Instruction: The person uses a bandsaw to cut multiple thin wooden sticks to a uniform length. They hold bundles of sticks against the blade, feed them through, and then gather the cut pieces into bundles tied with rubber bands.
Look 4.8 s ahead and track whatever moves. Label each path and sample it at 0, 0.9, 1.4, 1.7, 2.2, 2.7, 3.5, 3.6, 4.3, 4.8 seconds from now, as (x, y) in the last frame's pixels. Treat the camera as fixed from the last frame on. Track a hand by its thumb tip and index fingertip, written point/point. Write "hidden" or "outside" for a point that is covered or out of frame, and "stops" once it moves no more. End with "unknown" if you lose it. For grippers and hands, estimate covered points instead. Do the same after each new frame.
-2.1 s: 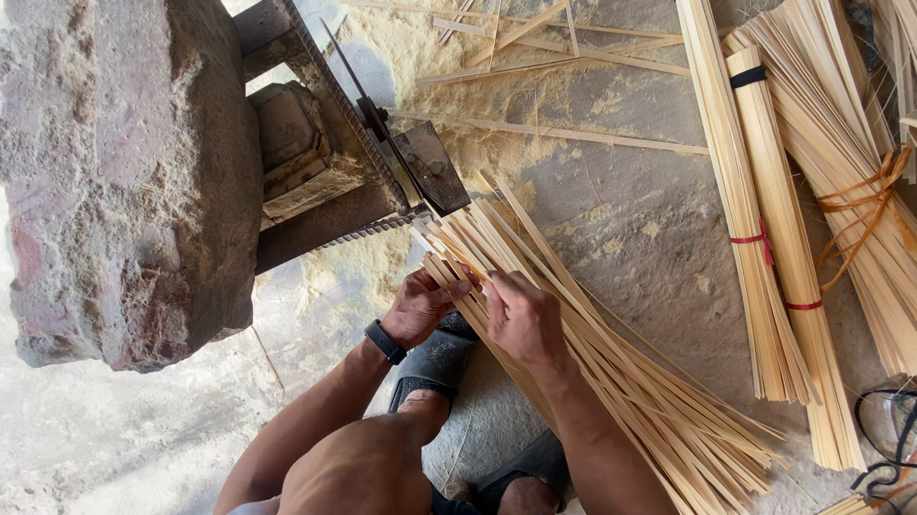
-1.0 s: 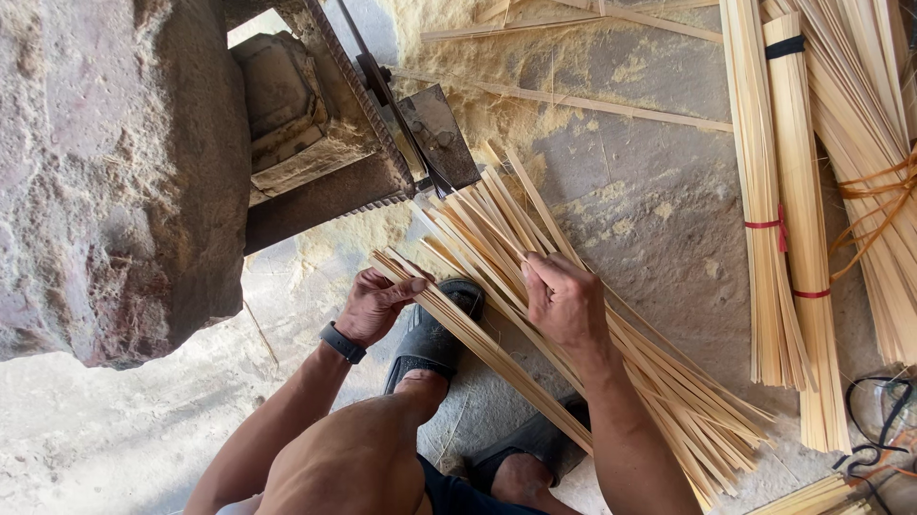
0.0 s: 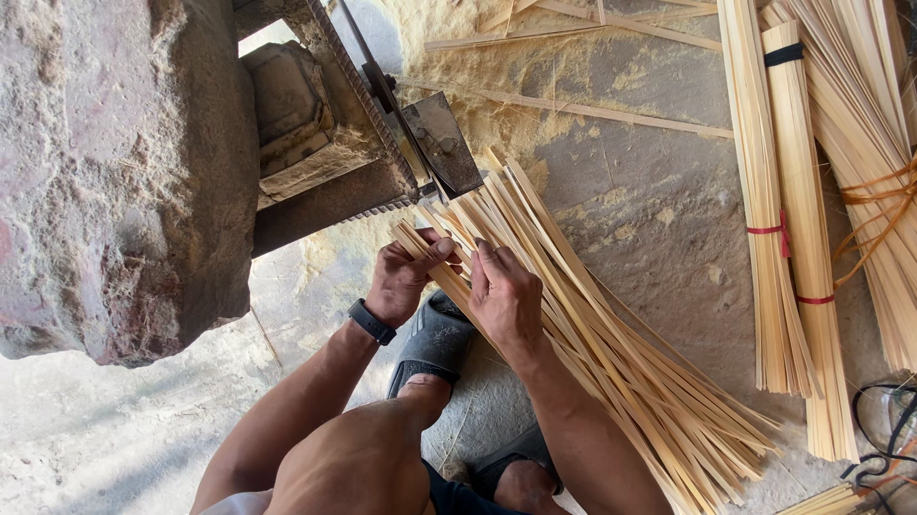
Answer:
left hand: (445, 247)/(450, 246) (454, 243)/(458, 226) (452, 245)/(452, 243) (460, 244)/(463, 237) (449, 253)/(455, 242) (456, 252)/(458, 250) (445, 240)/(446, 240) (443, 241)/(443, 242) (454, 252)/(452, 225) (454, 250)/(460, 246)
right hand: (475, 255)/(481, 241) (496, 271)/(497, 260) (485, 252)/(486, 237) (498, 279)/(499, 265) (458, 231)/(461, 225) (527, 284)/(520, 286) (484, 257)/(489, 243) (468, 243)/(474, 229) (486, 256)/(489, 242) (499, 257)/(501, 239)

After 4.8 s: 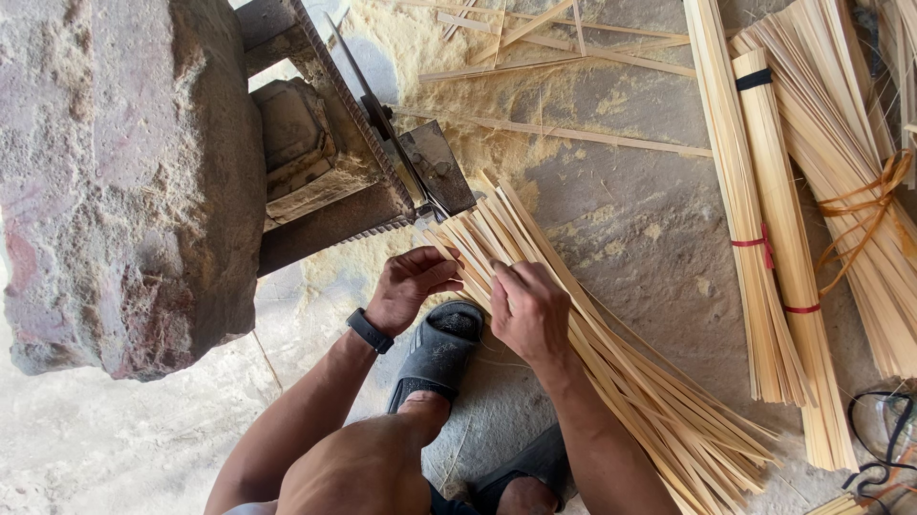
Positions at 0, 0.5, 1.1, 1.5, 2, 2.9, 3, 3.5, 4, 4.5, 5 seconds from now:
loose bunch of thin bamboo strips: (602, 355) (602, 355) (579, 337) (597, 356) (615, 393) (857, 511) outside outside outside outside outside
left hand: (450, 268)/(456, 264) (446, 244)/(460, 241) (512, 335)/(514, 343) (545, 332)/(545, 336) (591, 337)/(576, 330) (770, 281)/(780, 278) (814, 333)/(820, 318) (599, 339)/(602, 318) (554, 260)/(551, 245) (543, 279)/(540, 263) (537, 299)/(530, 282)
right hand: (494, 273)/(495, 256) (466, 264)/(469, 252) (533, 344)/(580, 280) (553, 382)/(600, 324) (548, 398)/(559, 351) (681, 440)/(762, 380) (706, 481)/(742, 433) outside outside outside (724, 325)/(801, 300)

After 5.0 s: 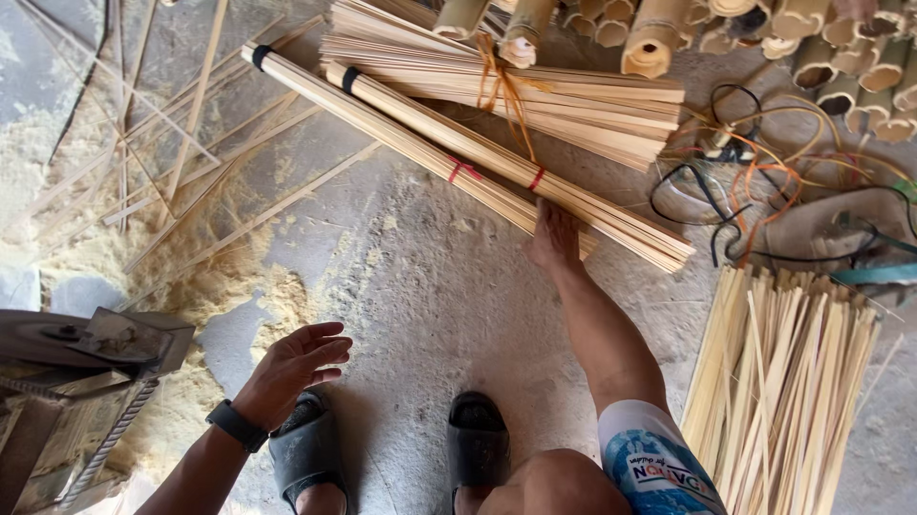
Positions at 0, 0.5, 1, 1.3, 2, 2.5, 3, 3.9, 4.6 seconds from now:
long bundle of bamboo strips: (408, 143) (350, 213) (289, 301) (304, 295) (307, 299) (308, 313) (322, 338) (389, 369) (348, 396)
red string tie: (458, 169) (475, 270) (452, 329) (454, 322) (454, 344) (443, 412) (563, 257) hidden hidden
black rubber strap: (261, 56) (132, 106) outside outside outside (55, 186) (32, 197) (232, 297) (198, 335)
left hand: (338, 344)/(344, 331) (275, 255)/(298, 241) (203, 256)/(212, 266) (188, 264)/(200, 273) (222, 264)/(227, 264) (250, 265)/(251, 263) (226, 296)/(245, 283) (298, 299)/(305, 282) (333, 324)/(324, 308)
right hand: (514, 235)/(538, 175) (569, 344)/(570, 318) (465, 341)/(461, 326) (506, 306)/(500, 311) (481, 342)/(457, 338) (471, 392)/(477, 386) (668, 224)/(662, 229) (491, 428)/(483, 393) (255, 317)/(252, 293)

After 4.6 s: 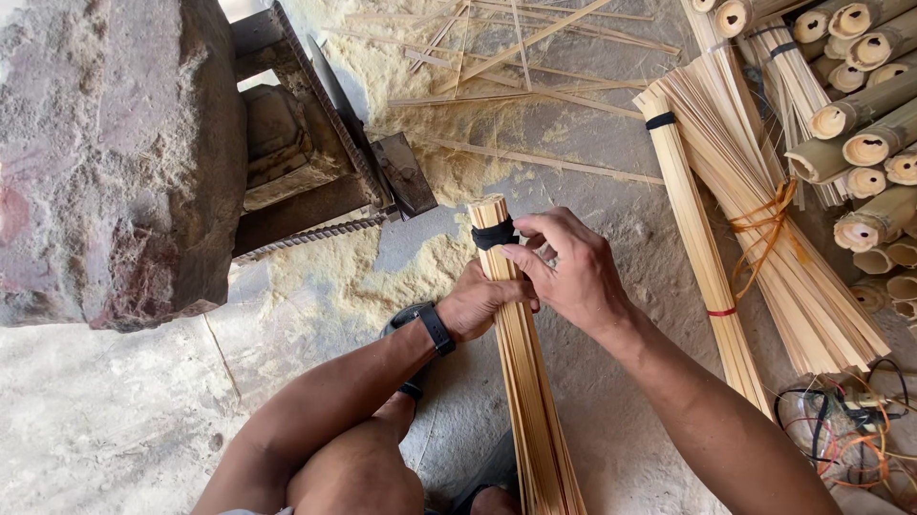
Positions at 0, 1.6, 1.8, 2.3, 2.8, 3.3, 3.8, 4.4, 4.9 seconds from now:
long bundle of bamboo strips: (524, 365) (609, 382) (582, 362) (563, 349) (518, 352) (474, 365) (484, 384) (485, 380) (467, 373)
black rubber strap: (493, 233) (648, 231) (600, 203) (567, 198) (721, 170) outside (810, 440) stops
left hand: (529, 291)/(530, 273) (671, 321)/(656, 308) (633, 273)/(627, 263) (612, 259)/(587, 252) (516, 248)/(514, 245) (432, 264)/(428, 263) (431, 277)/(430, 263) (425, 279)/(434, 249) (420, 263)/(428, 257)
right hand: (510, 246)/(524, 226) (581, 31)/(643, 16) (563, 185)/(622, 140) (565, 145)/(584, 182) outside/(884, 132) outside (495, 397)/(513, 326) (459, 338)/(465, 323) (463, 299)/(465, 293)

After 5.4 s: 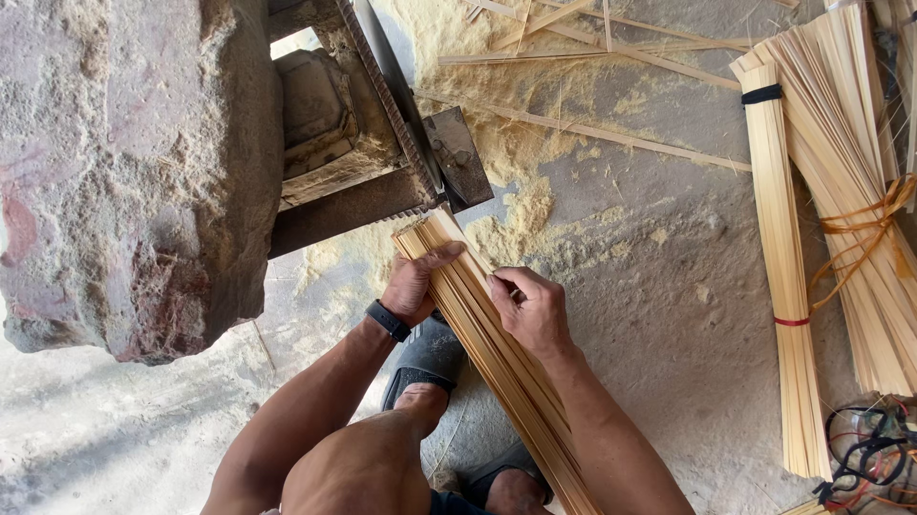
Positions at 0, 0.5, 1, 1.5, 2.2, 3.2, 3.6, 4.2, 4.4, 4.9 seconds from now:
right hand: (496, 276)/(497, 272) (471, 246)/(479, 249) (482, 253)/(486, 260) (479, 257)/(483, 246) (494, 286)/(497, 271) (486, 277)/(488, 266) (452, 232)/(454, 233) (478, 257)/(478, 246) (450, 236)/(453, 224) (492, 282)/(491, 268)

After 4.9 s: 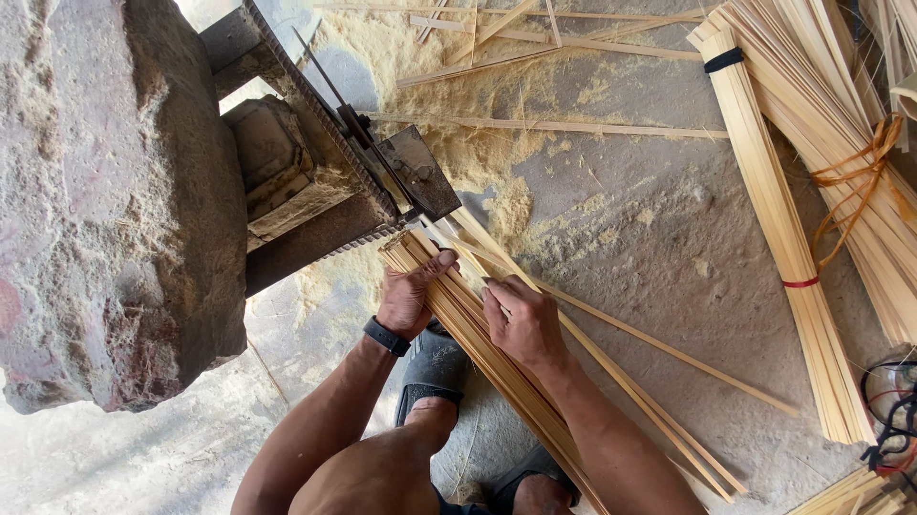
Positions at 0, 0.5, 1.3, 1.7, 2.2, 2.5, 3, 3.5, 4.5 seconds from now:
left hand: (447, 258)/(444, 248) (441, 267)/(445, 252) (440, 274)/(436, 250) (438, 264)/(438, 253) (440, 262)/(437, 250) (432, 277)/(431, 249) (435, 265)/(434, 253) (439, 275)/(438, 245) (445, 267)/(445, 257)
right hand: (484, 288)/(482, 275) (449, 255)/(451, 249) (464, 269)/(466, 253) (450, 252)/(451, 244) (501, 298)/(499, 285) (478, 276)/(479, 257) (442, 251)/(444, 239) (478, 273)/(476, 264) (497, 295)/(492, 292)

